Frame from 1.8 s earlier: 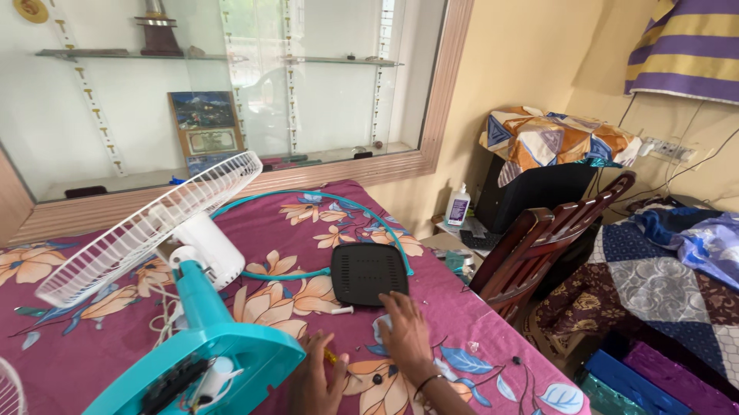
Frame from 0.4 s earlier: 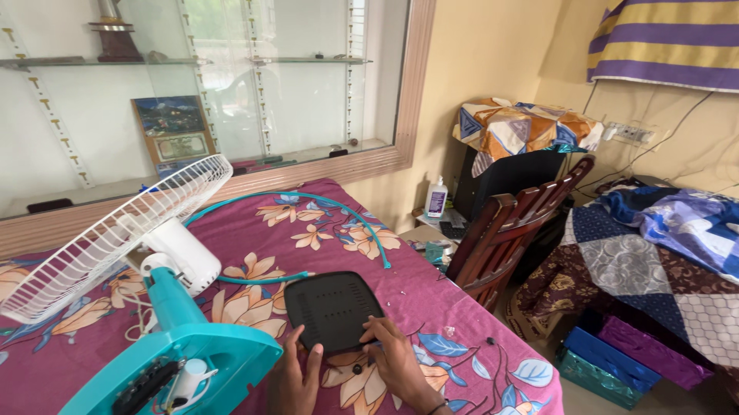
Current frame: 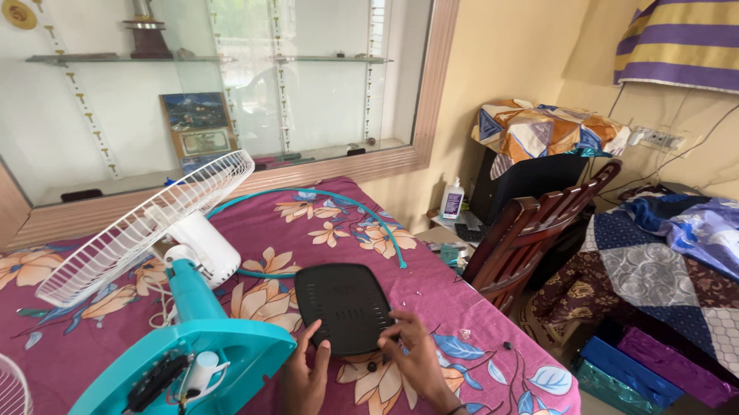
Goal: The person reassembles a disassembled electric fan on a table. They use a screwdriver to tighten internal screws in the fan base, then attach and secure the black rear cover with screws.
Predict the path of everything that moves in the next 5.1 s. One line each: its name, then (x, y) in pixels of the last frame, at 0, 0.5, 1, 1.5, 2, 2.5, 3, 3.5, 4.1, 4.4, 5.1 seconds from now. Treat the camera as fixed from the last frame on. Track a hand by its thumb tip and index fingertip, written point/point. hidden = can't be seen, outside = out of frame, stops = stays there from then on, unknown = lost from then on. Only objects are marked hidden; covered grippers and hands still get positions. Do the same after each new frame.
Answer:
black plastic fan base cover: (343, 307) (359, 311) (370, 302) (306, 326) (236, 373) (219, 389) (233, 384) (251, 372) (239, 381) (239, 385) (260, 371)
teal and white table fan: (194, 297) (194, 297) (194, 297) (194, 297) (194, 297) (194, 297) (194, 297) (194, 297) (194, 297) (187, 293) (212, 270)
left hand: (326, 341)/(318, 323) (328, 350)/(309, 318) (334, 365)/(321, 335) (322, 391)/(297, 341) (276, 398)/(280, 369) (224, 397)/(226, 360) (222, 394)/(213, 368) outside outside outside (150, 370)/(134, 349)
right hand: (382, 342)/(384, 337) (397, 329)/(394, 314) (402, 327)/(406, 314) (350, 358)/(360, 343) outside/(280, 410) (322, 352)/(338, 316) (316, 340)/(314, 333) (331, 335)/(330, 329) (327, 337)/(326, 332) (327, 336)/(327, 333) (338, 333)/(339, 327)

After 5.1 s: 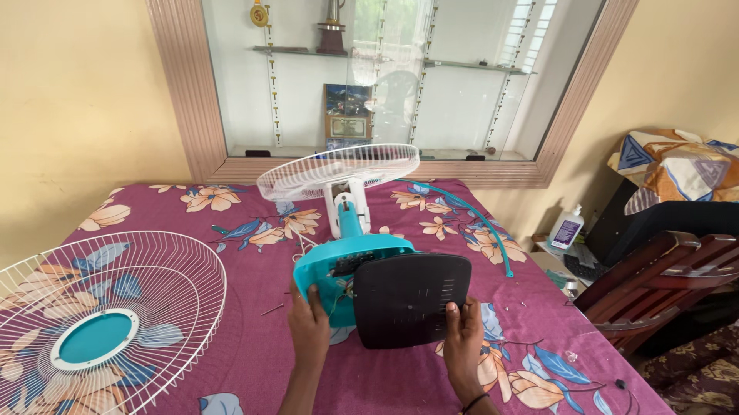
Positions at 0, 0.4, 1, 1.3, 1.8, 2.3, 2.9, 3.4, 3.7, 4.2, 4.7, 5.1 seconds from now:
black plastic fan base cover: (411, 300) (412, 298) (416, 295) (423, 298) (447, 288) (445, 295) (423, 304) stops
teal and white table fan: (350, 228) (355, 228) (342, 229) (338, 229) (332, 228) (329, 229) (330, 229) (333, 230) (340, 224) (342, 223) (357, 220) (368, 214)
left hand: (313, 285)/(301, 268) (323, 284)/(319, 271) (302, 295)/(318, 297) (293, 297)/(311, 296) (312, 302)/(295, 278) (303, 302)/(285, 283) (302, 300)/(285, 282) (305, 298)/(288, 279) (318, 292)/(306, 272) (324, 284)/(315, 270) (350, 317)/(331, 295) (354, 313)/(343, 308)
right hand: (451, 303)/(451, 299) (453, 302)/(449, 304) (461, 299)/(456, 301) (469, 303)/(464, 304) (485, 308)/(483, 307) (485, 310)/(489, 306) (447, 320)/(453, 312) (434, 309)/(446, 292) (394, 299)/(406, 267) (408, 275)/(402, 281) (412, 273)/(404, 279) (412, 271)/(400, 276)

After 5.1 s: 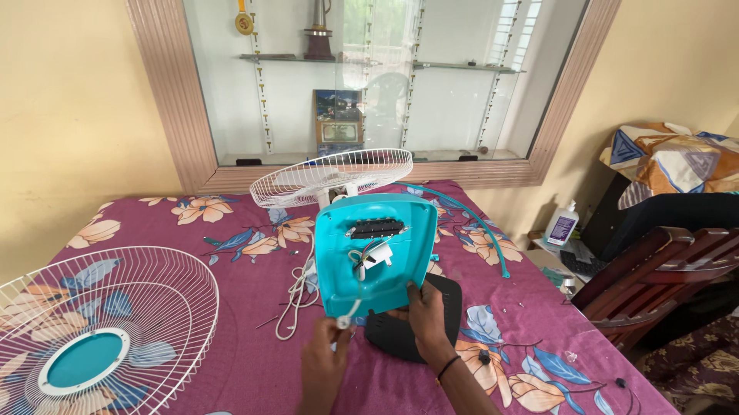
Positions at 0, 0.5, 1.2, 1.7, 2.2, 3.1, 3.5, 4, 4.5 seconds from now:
left hand: (351, 327)/(340, 323) (360, 325)/(356, 299) (354, 318)/(353, 305) (354, 319)/(343, 311) (342, 316)/(328, 314) (359, 326)/(355, 300) (352, 320)/(350, 299) (348, 322)/(341, 300) (340, 313)/(302, 285)
right hand: (409, 281)/(397, 286) (403, 287)/(389, 288) (399, 293)/(385, 294) (398, 294)/(384, 296) (398, 294)/(385, 297) (399, 294)/(385, 299) (397, 295)/(382, 302) (397, 296)/(382, 301) (402, 301)/(388, 306)

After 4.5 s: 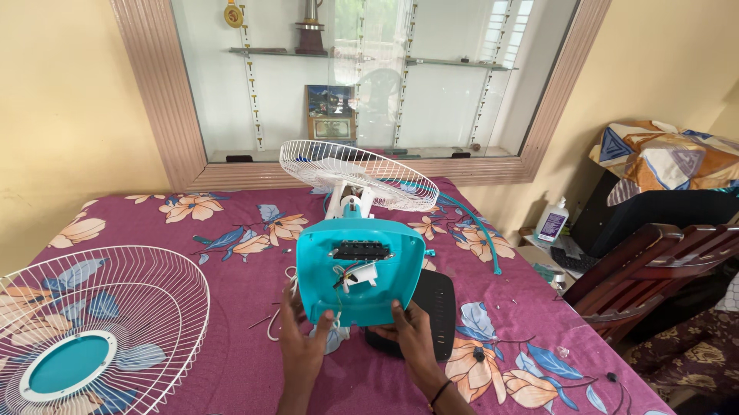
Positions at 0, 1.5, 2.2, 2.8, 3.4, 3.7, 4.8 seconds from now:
black plastic fan base cover: (417, 314) (417, 314) (417, 314) (417, 314) (417, 311) (416, 311) (452, 295)
teal and white table fan: (356, 226) (351, 229) (349, 227) (351, 231) (345, 228) (347, 231) (319, 227)
left hand: (333, 313)/(294, 284) (343, 305)/(305, 287) (343, 307)/(331, 296) (344, 306)/(328, 295) (345, 304)/(326, 292) (347, 305)/(325, 293) (330, 302)/(308, 290)
right hand: (396, 300)/(382, 305) (387, 308)/(379, 311) (389, 311)/(385, 302) (389, 320)/(387, 311) (444, 325)/(465, 308) (426, 333)/(455, 309) (492, 321)/(482, 315)

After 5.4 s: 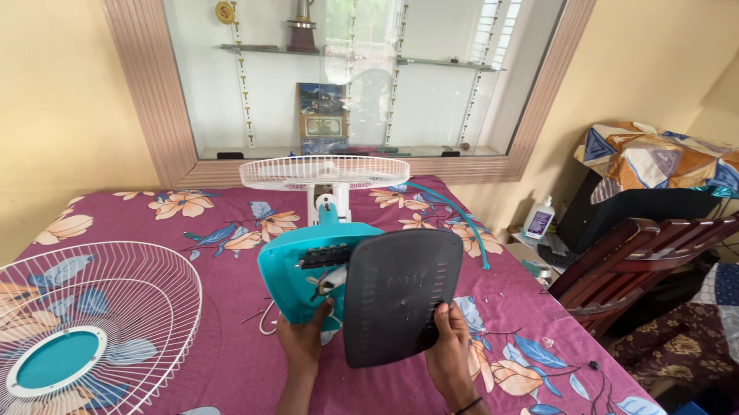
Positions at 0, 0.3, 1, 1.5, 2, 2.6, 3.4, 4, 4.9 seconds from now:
black plastic fan base cover: (402, 296) (368, 288) (357, 287) (357, 284) (354, 284) (355, 287) (351, 283) (328, 285) (330, 283)
teal and white table fan: (327, 225) (326, 220) (335, 216) (335, 209) (337, 213) (340, 215) (349, 219) (337, 219) (339, 218)
left hand: (331, 300)/(318, 294) (317, 307)/(313, 299) (314, 299)/(318, 290) (287, 298)/(310, 284) (319, 301)/(300, 279) (316, 299)/(307, 281) (316, 299)/(302, 284) (297, 307)/(291, 298) (302, 301)/(276, 283)
right hand: (443, 305)/(429, 299) (416, 303)/(411, 304) (403, 298)/(402, 297) (402, 297)/(404, 291) (400, 299)/(404, 285) (406, 302)/(407, 287) (398, 293)/(407, 269) (384, 289)/(392, 255) (367, 301)/(396, 252)

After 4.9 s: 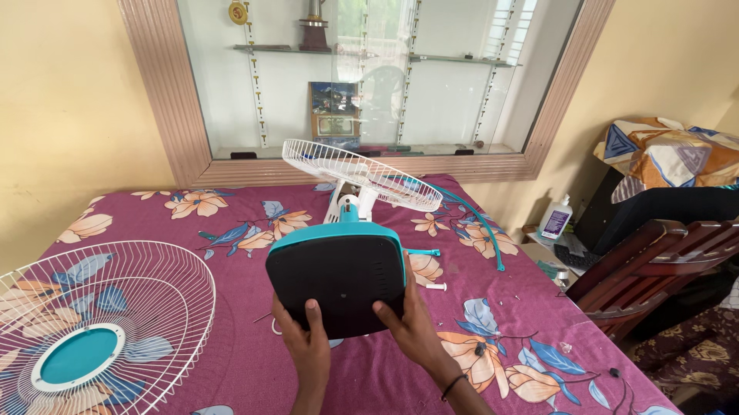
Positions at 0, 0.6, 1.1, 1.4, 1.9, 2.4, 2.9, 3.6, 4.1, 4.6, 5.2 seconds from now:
black plastic fan base cover: (338, 285) (344, 287) (341, 284) (342, 286) (346, 278) (348, 282) (352, 291) (365, 295) (368, 301) (365, 304) (362, 304)
teal and white table fan: (348, 219) (347, 216) (344, 218) (343, 220) (346, 214) (346, 217) (346, 226) (344, 235) (347, 242) stops
left hand: (310, 303)/(284, 284) (315, 309)/(284, 289) (315, 303)/(279, 286) (312, 301)/(282, 282) (317, 295)/(285, 273) (321, 298)/(318, 288) (331, 303)/(326, 296) (345, 304)/(329, 287) (348, 313)/(335, 296) (345, 282)/(326, 265) (343, 292)/(315, 269)
right hand: (375, 303)/(406, 253) (384, 297)/(418, 256) (385, 293)/(412, 254) (388, 286)/(412, 249) (395, 276)/(409, 244) (402, 275)/(409, 263) (405, 283)/(404, 269) (415, 290)/(412, 269) (417, 298)/(411, 278) (412, 299)/(405, 281) (411, 302)/(408, 279)

